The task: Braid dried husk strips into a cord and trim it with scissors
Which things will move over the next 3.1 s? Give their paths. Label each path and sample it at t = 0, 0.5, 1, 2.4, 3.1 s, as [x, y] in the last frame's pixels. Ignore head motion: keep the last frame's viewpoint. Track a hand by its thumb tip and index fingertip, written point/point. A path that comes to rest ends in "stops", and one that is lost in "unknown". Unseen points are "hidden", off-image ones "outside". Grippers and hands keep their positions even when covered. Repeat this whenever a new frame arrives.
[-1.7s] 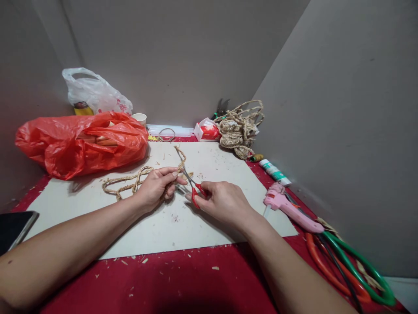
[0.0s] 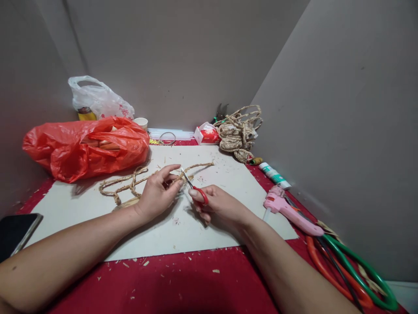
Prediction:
small red-handled scissors: [194, 188] [199, 182] [192, 187] [193, 186] [205, 177]
left hand: [182, 183]/[181, 168] [184, 176]/[183, 180] [179, 175]/[177, 175] [177, 174]/[176, 178] [184, 178]/[186, 177]
right hand: [189, 191]/[199, 210] [192, 189]/[211, 207] [190, 199]/[208, 206] [197, 197]/[208, 206] [196, 181]/[203, 196]

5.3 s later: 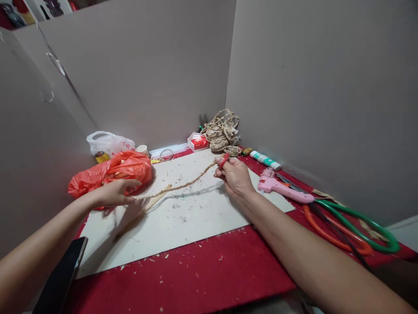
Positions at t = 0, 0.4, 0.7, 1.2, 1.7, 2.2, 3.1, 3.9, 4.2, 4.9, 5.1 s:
small red-handled scissors: [224, 160] [221, 161] [222, 159] [219, 162] [220, 160] [210, 166] [198, 194] [200, 189] [199, 185] [196, 186] [194, 190]
braided husk cord: [176, 188] [173, 200] [175, 201] [178, 201] [199, 180] [189, 185] [183, 186] [183, 188] [180, 182] stops
long flat dried husk strip: [154, 200] [143, 211] [155, 162] [99, 166] stops
left hand: [139, 203]/[145, 187] [161, 195]/[156, 195] [154, 167]/[157, 170] [165, 170]/[163, 162] [202, 183]/[200, 183] [189, 188]/[192, 188] [185, 186]/[187, 189] [184, 185]/[189, 186] [182, 182]/[181, 183] stops
right hand: [214, 158]/[218, 163] [212, 158]/[216, 162] [212, 158]/[213, 163] [210, 160]/[212, 165] [211, 158]/[215, 166] [201, 169]/[211, 179] [203, 199]/[212, 202] [206, 195]/[213, 201] [204, 192]/[214, 197] [200, 192]/[209, 196] [199, 196]/[207, 199]

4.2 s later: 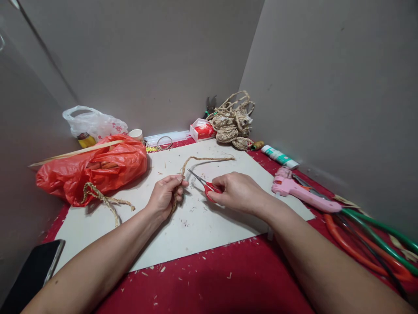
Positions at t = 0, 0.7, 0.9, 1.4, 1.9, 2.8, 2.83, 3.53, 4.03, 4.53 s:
small red-handled scissors: [205, 183] [200, 183] [198, 188] [195, 191] [196, 189] [198, 188] [198, 188] [198, 188] [211, 165] [217, 164]
braided husk cord: [181, 179] [180, 176] [181, 176] [181, 177] [181, 176] [185, 178] [185, 177] [186, 177] [195, 181] [205, 184]
left hand: [184, 179]/[183, 179] [183, 179]/[180, 178] [183, 179]/[181, 178] [184, 184]/[182, 181] [185, 181]/[180, 180] [187, 181]/[183, 180] [187, 181]/[183, 180] [188, 182]/[184, 180] [194, 186]/[192, 185] [203, 189]/[203, 187]
right hand: [211, 192]/[223, 199] [206, 192]/[215, 197] [204, 196]/[212, 200] [200, 198]/[209, 199] [202, 196]/[209, 202] [204, 196]/[211, 203] [204, 196]/[211, 203] [202, 195]/[212, 203] [202, 170]/[205, 179] [205, 172]/[207, 179]

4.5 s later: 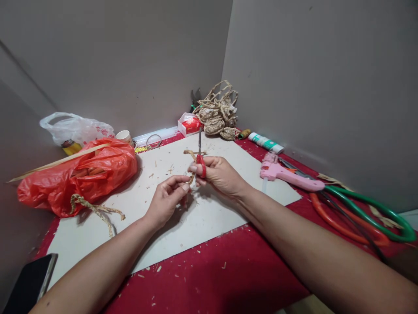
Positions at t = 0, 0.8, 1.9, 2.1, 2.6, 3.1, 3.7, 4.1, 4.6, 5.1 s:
small red-handled scissors: [200, 159] [198, 161] [187, 183] [187, 182] [186, 183] [186, 183] [197, 162] [206, 153] [219, 149] [221, 147]
braided husk cord: [191, 180] [175, 174] [171, 172] [171, 172] [173, 174] [173, 174] [180, 176] [186, 181] [193, 184] [190, 180]
left hand: [190, 186]/[190, 183] [175, 177]/[175, 176] [172, 176]/[170, 175] [172, 175]/[170, 175] [174, 177]/[172, 177] [173, 177]/[172, 177] [180, 179]/[179, 178] [188, 188]/[188, 182] [190, 192]/[195, 198] [193, 188]/[197, 183]
right hand: [189, 168]/[193, 175] [189, 169]/[203, 178] [193, 190]/[200, 197] [192, 189]/[201, 196] [189, 192]/[202, 196] [191, 190]/[202, 198] [189, 167]/[203, 178] [194, 157]/[201, 167] [205, 147]/[212, 157] [207, 146]/[214, 155]

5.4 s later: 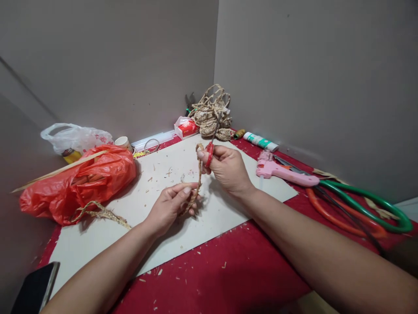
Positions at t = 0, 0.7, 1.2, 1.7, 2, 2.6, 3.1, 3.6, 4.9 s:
small red-handled scissors: [210, 152] [185, 173] [183, 178] [183, 182] [183, 183] [182, 178] [182, 180] stops
braided husk cord: [195, 194] [164, 180] [167, 181] stops
left hand: [191, 188]/[200, 186] [167, 174]/[168, 174] [170, 175]/[170, 176] [173, 178]/[171, 178] [172, 179]/[171, 179] [166, 175]/[163, 172] [169, 177]/[169, 174] stops
right hand: [195, 152]/[203, 162] [185, 182]/[198, 186] [189, 187]/[195, 184] [186, 189]/[195, 189] [187, 189]/[196, 193] stops

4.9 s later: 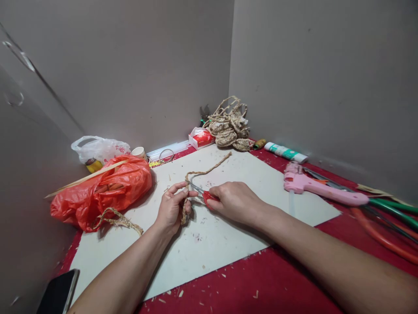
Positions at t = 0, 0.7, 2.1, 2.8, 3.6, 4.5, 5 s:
small red-handled scissors: [204, 194] [204, 185] [240, 167] [237, 170] [233, 175] [247, 161] [205, 199]
braided husk cord: [186, 194] [187, 196] [237, 216] [236, 223] [218, 221] [177, 197] [180, 202]
left hand: [190, 189]/[186, 185] [189, 189]/[188, 184] [232, 222]/[224, 218] [232, 228]/[228, 232] [221, 225]/[220, 226] [179, 201]/[178, 197] [183, 203]/[184, 196]
right hand: [210, 199]/[217, 206] [208, 193]/[219, 202] [224, 166]/[234, 178] [226, 167]/[233, 179] [223, 171]/[225, 181] [239, 155]/[238, 165] [205, 209]/[219, 212]

